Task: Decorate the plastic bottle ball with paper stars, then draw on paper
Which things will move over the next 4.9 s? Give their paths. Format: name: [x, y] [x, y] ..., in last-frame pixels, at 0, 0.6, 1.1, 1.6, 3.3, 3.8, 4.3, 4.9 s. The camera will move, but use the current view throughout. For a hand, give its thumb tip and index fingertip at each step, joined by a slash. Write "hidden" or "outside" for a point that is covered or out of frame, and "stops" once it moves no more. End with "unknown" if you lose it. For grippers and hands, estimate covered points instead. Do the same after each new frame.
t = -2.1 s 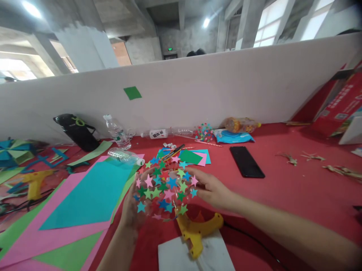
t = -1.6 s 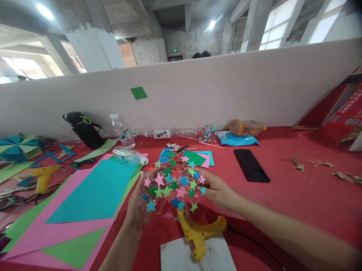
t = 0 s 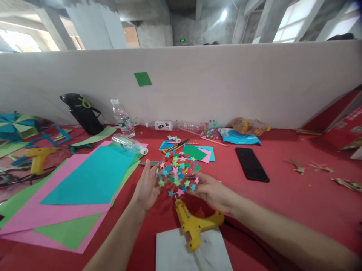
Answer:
right hand: [194, 195]/[187, 177] [195, 196]/[185, 178] [195, 194]/[185, 174] [203, 180]/[193, 159] [213, 183]/[214, 187] [214, 184]/[215, 186] [207, 185]/[209, 188] [208, 202]/[205, 205]

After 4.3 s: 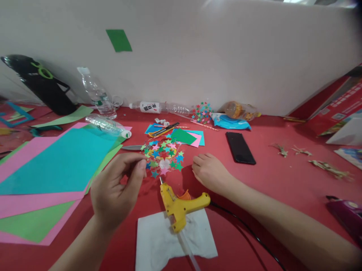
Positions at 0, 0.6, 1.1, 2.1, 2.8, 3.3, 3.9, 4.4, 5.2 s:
yellow hot glue gun: [178, 209] [178, 209] [179, 211] [193, 199] [200, 186] [200, 186] [200, 186] [178, 210] [182, 209]
small red paper star: hidden [186, 185] [174, 187] [140, 160] [156, 168] [156, 168] [156, 168] [131, 153] [170, 181]
left hand: [143, 164]/[144, 160] [186, 191]/[184, 204] [173, 190]/[172, 200] [140, 159]/[141, 161] [154, 169]/[157, 171] [153, 169]/[157, 170] [154, 169]/[158, 170] [127, 157]/[130, 158] [164, 184]/[160, 193]
right hand: [194, 169]/[196, 172] [193, 186]/[189, 190] [193, 199]/[176, 190] [189, 208]/[189, 200] [187, 196]/[205, 197] [186, 198]/[205, 197] [186, 196]/[205, 198] [194, 215]/[182, 211] [176, 186]/[173, 188]

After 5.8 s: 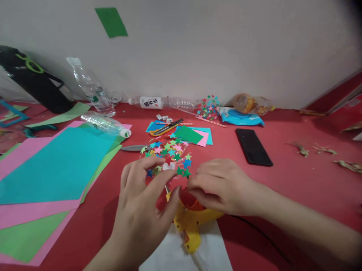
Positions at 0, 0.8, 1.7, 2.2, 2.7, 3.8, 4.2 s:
left hand: [171, 184]/[177, 171] [170, 181]/[181, 173] [172, 187]/[184, 177] [173, 186]/[184, 178] [174, 186]/[184, 179] [174, 179]/[179, 178] [174, 176]/[178, 174]
right hand: [192, 188]/[194, 191] [189, 184]/[189, 187] [192, 186]/[189, 187] [194, 189]/[187, 187] [194, 189]/[187, 187] [192, 186]/[186, 182] [193, 186]/[186, 181]

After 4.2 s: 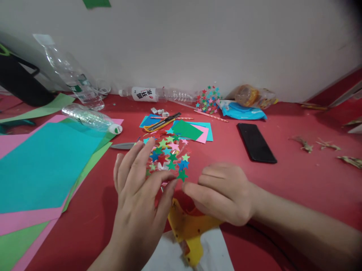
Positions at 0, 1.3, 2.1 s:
left hand: [171, 181]/[176, 178] [166, 180]/[171, 179] [165, 182]/[169, 183]

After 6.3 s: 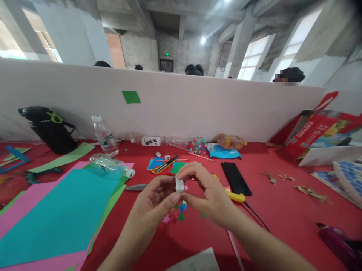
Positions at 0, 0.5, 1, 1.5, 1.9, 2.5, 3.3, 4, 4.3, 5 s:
LED string light with white battery box: [180, 184] [192, 181] [189, 181] [187, 181] [190, 184] [170, 169] [174, 170] [176, 173] [173, 169] [166, 167]
left hand: [176, 190]/[175, 182] [195, 189]/[189, 178] [187, 184]/[192, 179] [187, 184]/[193, 175] [192, 187]/[196, 178] [177, 165]/[174, 167] [176, 170]/[175, 164] [178, 174]/[180, 168] [179, 168]/[178, 166] [169, 161]/[171, 161]
right hand: [180, 192]/[179, 182] [199, 188]/[196, 179] [193, 185]/[192, 182] [197, 187]/[194, 185] [200, 180]/[202, 185] [202, 174]/[202, 175] [230, 157]/[233, 164] [194, 189]/[191, 189] [197, 184]/[196, 189] [209, 172]/[209, 177]

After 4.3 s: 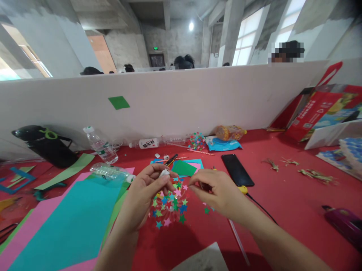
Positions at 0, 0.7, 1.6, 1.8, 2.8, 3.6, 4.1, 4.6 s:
LED string light with white battery box: [165, 175] [157, 174] [170, 183] [176, 187] [181, 189] [180, 185] stops
left hand: [171, 173]/[171, 170] [160, 167]/[163, 166] [171, 175]/[175, 182] [178, 177]/[180, 188] [183, 184]/[183, 184] [179, 181]/[180, 178] [181, 181]/[181, 177] [182, 182]/[184, 179]
right hand: [192, 186]/[192, 191] [203, 173]/[203, 178] [190, 201]/[191, 199] [187, 197]/[181, 180] [196, 194]/[195, 197] [194, 192]/[194, 195] [195, 188]/[194, 190] [195, 186]/[195, 189]

